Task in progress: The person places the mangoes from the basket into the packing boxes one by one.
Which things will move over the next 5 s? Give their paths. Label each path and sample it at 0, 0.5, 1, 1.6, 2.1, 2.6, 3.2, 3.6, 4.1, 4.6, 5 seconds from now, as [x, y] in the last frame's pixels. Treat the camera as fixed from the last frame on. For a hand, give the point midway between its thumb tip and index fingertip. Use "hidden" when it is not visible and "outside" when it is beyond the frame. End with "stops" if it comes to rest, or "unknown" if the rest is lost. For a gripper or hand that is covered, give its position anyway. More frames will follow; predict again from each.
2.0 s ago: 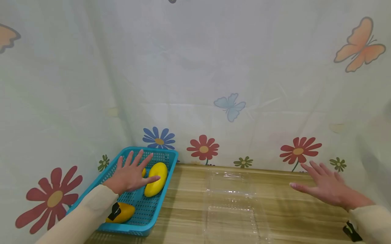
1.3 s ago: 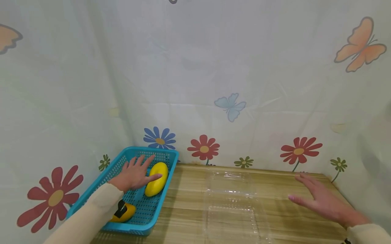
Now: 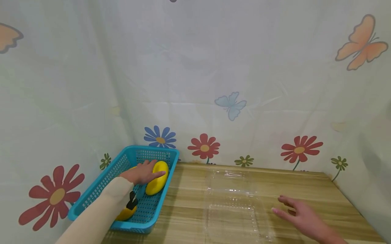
left hand: [158, 165] [160, 167] [159, 167] [159, 167] [160, 170] [160, 171] [160, 170] [161, 170] [160, 169] [158, 167] [160, 173]
right hand: [270, 201] [265, 208] [263, 217] [259, 221] [258, 223] [259, 221] stops

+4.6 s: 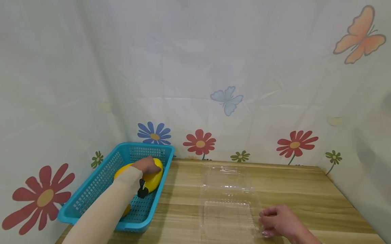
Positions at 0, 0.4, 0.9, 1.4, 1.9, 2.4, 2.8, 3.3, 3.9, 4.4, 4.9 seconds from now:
large yellow mango: [153, 175] [153, 174] [153, 175] [151, 172] [150, 166] [160, 156] [175, 158] [192, 163] [206, 172] [213, 177] [217, 180]
left hand: [153, 165] [155, 171] [154, 173] [150, 170] [151, 162] [165, 152] [179, 156] [196, 160] [208, 172] [214, 177] [218, 181]

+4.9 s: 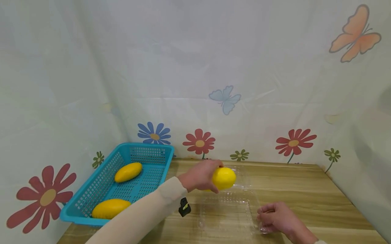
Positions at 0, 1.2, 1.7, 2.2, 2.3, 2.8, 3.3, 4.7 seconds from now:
large yellow mango: [216, 179] [227, 190] [228, 193] [227, 196] [227, 196] [228, 197] stops
left hand: [217, 179] [228, 190] [229, 194] [228, 196] stops

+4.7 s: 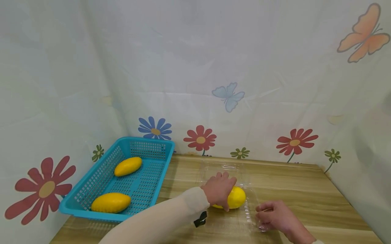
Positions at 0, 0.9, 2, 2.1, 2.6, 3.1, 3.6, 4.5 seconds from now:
left hand: [228, 196] [228, 195] [225, 193] [224, 193] [219, 188] [214, 177] [206, 171] [186, 162]

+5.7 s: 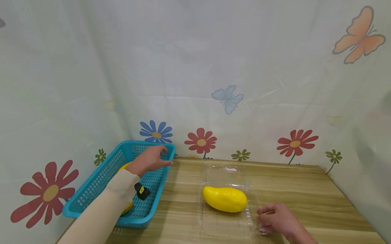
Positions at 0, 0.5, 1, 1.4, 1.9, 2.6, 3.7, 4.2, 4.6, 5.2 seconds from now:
small orange-yellow mango: [126, 168] [126, 168] [126, 168] [126, 168] [126, 168] [132, 169] [133, 168] [132, 168] [134, 169] [139, 167]
left hand: [167, 157] [157, 156] [150, 157] [144, 158] [137, 160] [134, 162] [134, 165] [134, 168] [135, 169] [140, 167]

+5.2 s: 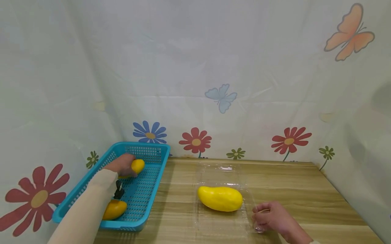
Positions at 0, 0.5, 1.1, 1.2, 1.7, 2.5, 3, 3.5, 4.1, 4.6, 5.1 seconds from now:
small orange-yellow mango: [131, 169] [137, 164] [150, 162] [153, 163] [168, 166] [181, 174] [189, 181] [199, 191] [207, 202] [211, 208] [212, 210]
left hand: [134, 168] [140, 163] [153, 160] [155, 161] [170, 165] [183, 173] [192, 181] [201, 191] [208, 201] [213, 209] [213, 211]

